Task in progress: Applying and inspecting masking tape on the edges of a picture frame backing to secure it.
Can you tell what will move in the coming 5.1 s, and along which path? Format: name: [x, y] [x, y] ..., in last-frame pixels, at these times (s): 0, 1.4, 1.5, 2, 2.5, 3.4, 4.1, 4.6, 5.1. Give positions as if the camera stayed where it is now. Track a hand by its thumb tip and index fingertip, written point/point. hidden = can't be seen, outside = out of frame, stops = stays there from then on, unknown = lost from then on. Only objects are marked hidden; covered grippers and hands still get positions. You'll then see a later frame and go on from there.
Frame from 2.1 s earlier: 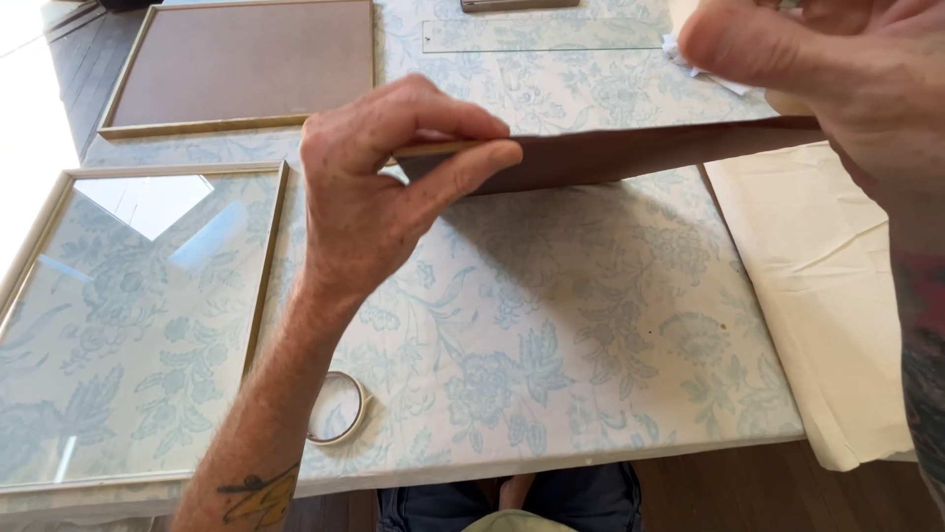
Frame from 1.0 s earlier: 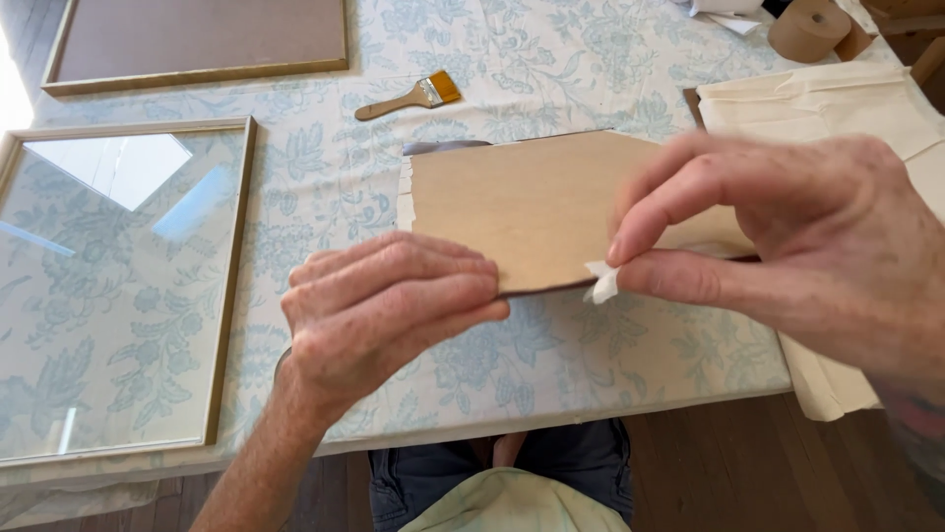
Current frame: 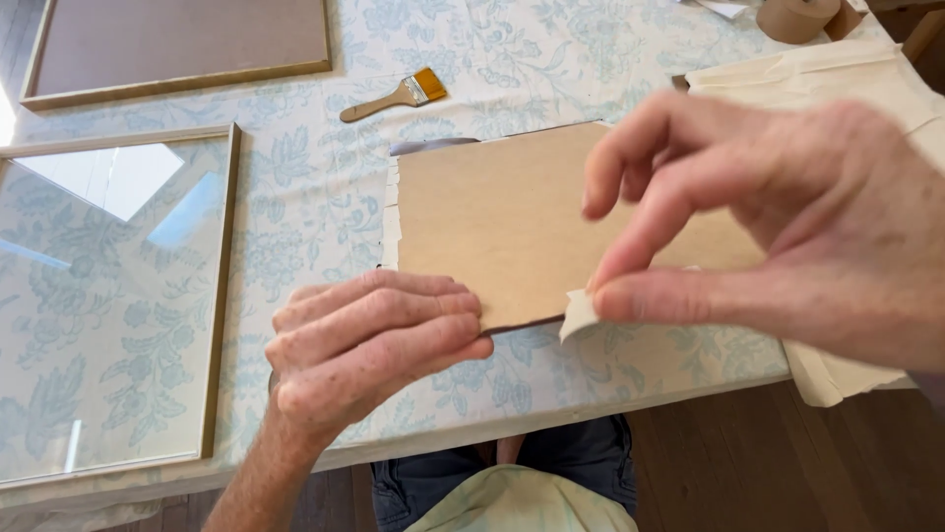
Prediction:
brown frame backing board: [554, 214] [519, 204] [518, 205] [516, 205] [516, 202] [493, 208] [515, 201] [526, 209] [540, 274]
short strip of masking tape: hidden [527, 288] [527, 288] [526, 287] [524, 284] [540, 271] [534, 273] [531, 292] [526, 418]
left hand: [501, 345]/[481, 322] [496, 323]/[471, 297] [494, 321]/[469, 296] [492, 316]/[468, 296] [494, 318]/[469, 294] [492, 318]/[466, 295] [488, 314]/[463, 293] [486, 335]/[463, 311] [489, 447]/[471, 427]

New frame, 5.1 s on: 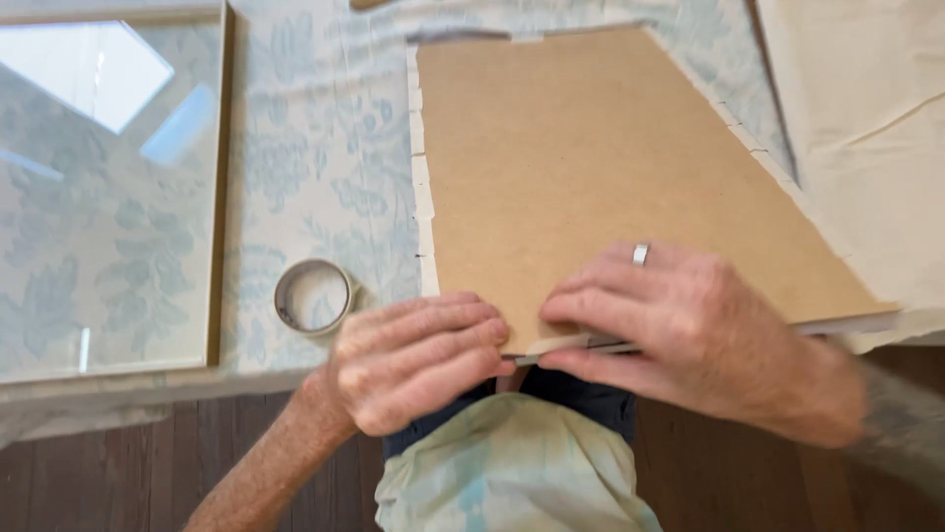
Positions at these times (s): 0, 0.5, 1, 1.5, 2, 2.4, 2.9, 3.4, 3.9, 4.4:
brown frame backing board: [591, 177] [561, 219] [559, 183] [562, 184] [562, 190] [564, 194] stops
short strip of masking tape: [558, 340] hidden hidden hidden [520, 311] [520, 312] [519, 320] stops
left hand: [517, 368]/[499, 346] [482, 384]/[495, 378] [484, 332]/[495, 330] [490, 314]/[493, 317] [507, 320]/[509, 299] [508, 314]/[507, 302] [509, 316]/[505, 320] [509, 316]/[506, 320] [513, 315]/[509, 314] [513, 326]/[509, 324]
right hand: [548, 364]/[552, 317] [517, 370]/[522, 354] [513, 327]/[518, 311] [512, 317]/[519, 301] [512, 313]/[519, 300] [522, 307]/[522, 298] [525, 317]/[524, 314] stops

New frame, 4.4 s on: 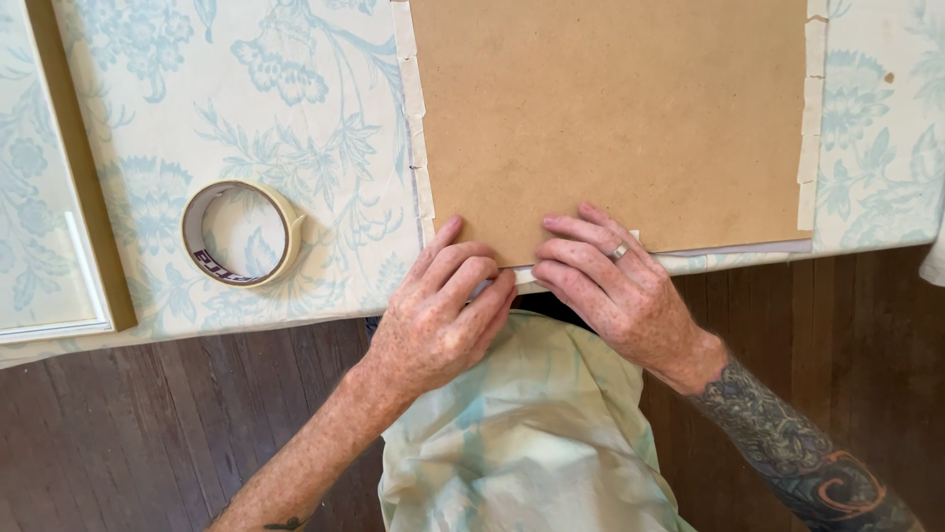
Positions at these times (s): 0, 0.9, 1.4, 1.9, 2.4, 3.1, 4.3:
brown frame backing board: [610, 78] [617, 83] [612, 88] [612, 110] [610, 159] [662, 172] [588, 135]
short strip of masking tape: [526, 275] [541, 282] [528, 292] [525, 306] [526, 321] [527, 312] [532, 326]
left hand: [518, 281]/[512, 277] [515, 270]/[516, 268] [511, 269]/[509, 270] [506, 262]/[496, 277] [515, 254]/[496, 249] [503, 251]/[495, 249] [508, 283]/[478, 249]
right hand: [531, 270]/[532, 263] [538, 271]/[538, 252] [535, 263]/[532, 257] [538, 261]/[542, 258] [529, 276]/[555, 263] [523, 271]/[562, 258] [547, 274]/[554, 249]

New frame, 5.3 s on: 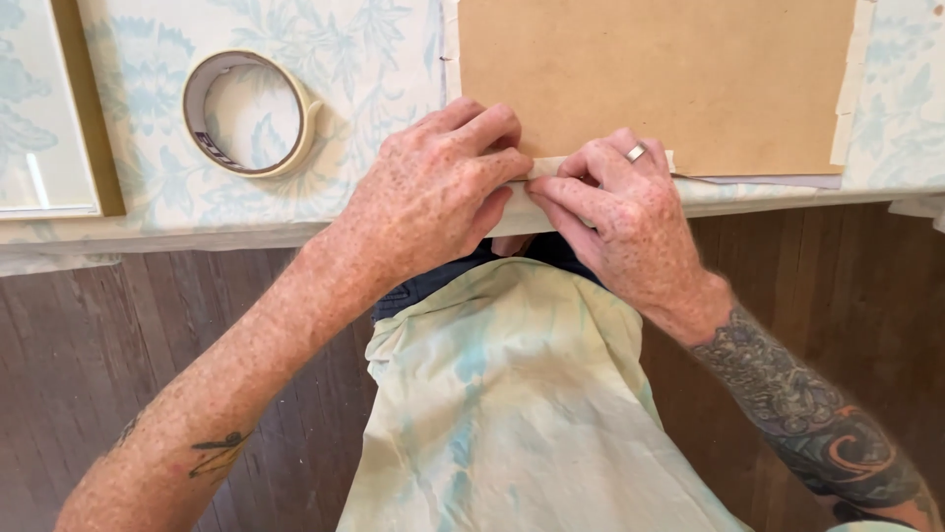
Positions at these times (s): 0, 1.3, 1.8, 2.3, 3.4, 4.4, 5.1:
roll of masking tape: [250, 114] [250, 114] [250, 114] [250, 114] [250, 114] [283, 143] [300, 110]
short strip of masking tape: [546, 167] [578, 164] stops
left hand: [501, 182]/[506, 180] [541, 243]/[533, 151] [539, 236]/[528, 153] [535, 231]/[516, 165] [522, 236]/[519, 145] [309, 177]/[293, 101] [351, 114]/[354, 105]
right hand: [531, 188]/[540, 189] [560, 178]/[575, 180] [590, 170]/[613, 174] [541, 157]/[571, 172] [620, 124]/[630, 130] [313, 124]/[292, 78] [358, 115]/[349, 77]

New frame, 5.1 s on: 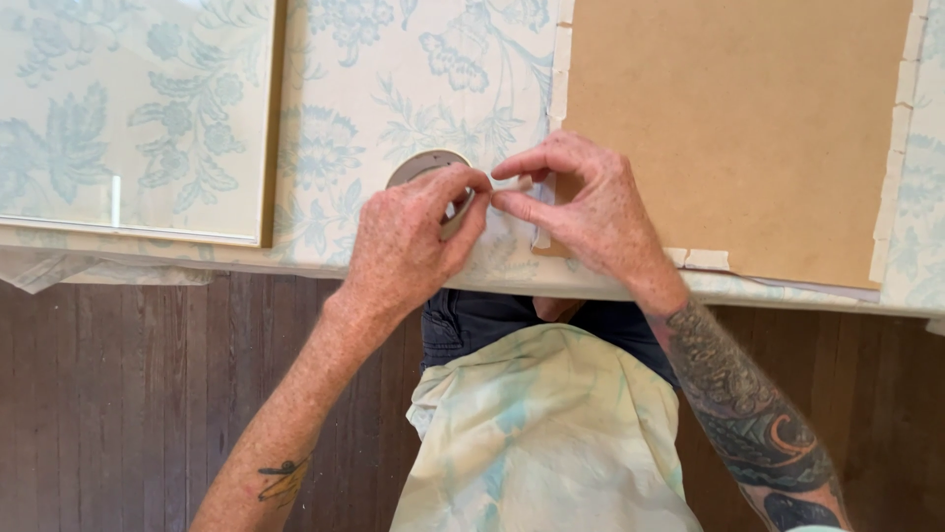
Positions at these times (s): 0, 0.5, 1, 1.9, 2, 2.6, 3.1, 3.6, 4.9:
brown frame backing board: [735, 96] [735, 96] [735, 96] [735, 96] [735, 96] [735, 96] [785, 91] [851, 40] hidden
roll of masking tape: [434, 186] [477, 220] [509, 231] [404, 246] [370, 178] [372, 188] stops
short strip of masking tape: [509, 186] [550, 238] [584, 253] hidden hidden hidden outside outside hidden
left hand: [487, 197]/[491, 191] [528, 246]/[538, 236] [559, 264]/[557, 259] [460, 215]/[456, 218] [439, 192]/[436, 185] [581, 292]/[550, 206] [587, 253]/[538, 201] [608, 202]/[586, 161] unknown
right hand: [492, 199]/[493, 172] [560, 243]/[561, 211] [586, 267]/[595, 235] [506, 341]/[496, 337] [532, 373]/[517, 377] [879, 287]/outside [900, 288]/outside [893, 327]/outside unknown

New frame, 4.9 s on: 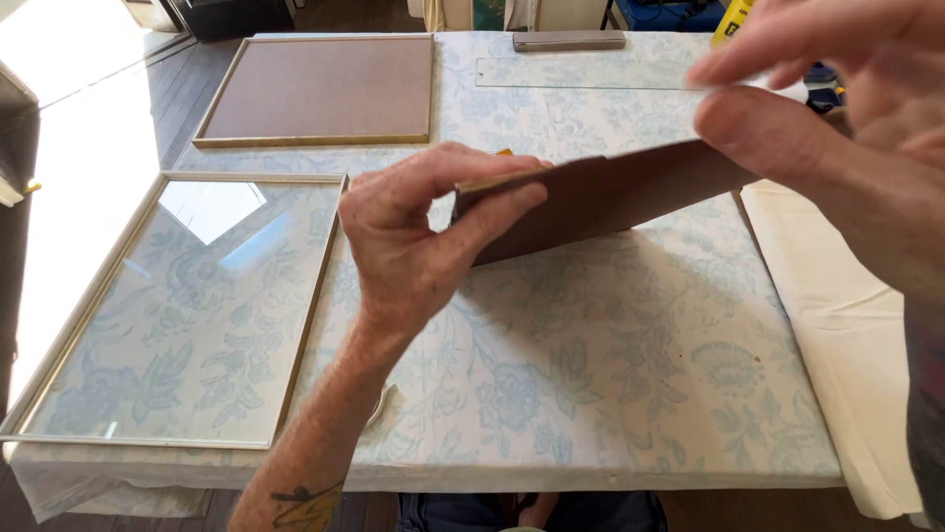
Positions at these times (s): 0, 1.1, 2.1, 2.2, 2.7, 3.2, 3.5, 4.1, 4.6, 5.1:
brown frame backing board: [605, 195] [602, 202] [614, 198] [615, 198] [617, 198] [616, 199] [616, 201] [618, 208] [627, 200] [624, 198]
short strip of masking tape: hidden [571, 150] [546, 161] [548, 163] [546, 162] [545, 163] [540, 162] [534, 159] [528, 165] [536, 170]
left hand: [542, 193]/[525, 173] [517, 191]/[508, 175] [519, 190]/[509, 175] [520, 190]/[510, 174] [521, 190]/[511, 174] [520, 193]/[511, 178] stops
right hand: [721, 111]/[755, 42] [600, 140]/[586, 80] [561, 155]/[573, 116] [562, 153]/[578, 118] [558, 154]/[567, 124] [555, 159]/[567, 136] [555, 168]/[556, 113] [545, 176]/[542, 136] [533, 185]/[518, 121] [552, 182]/[519, 121]

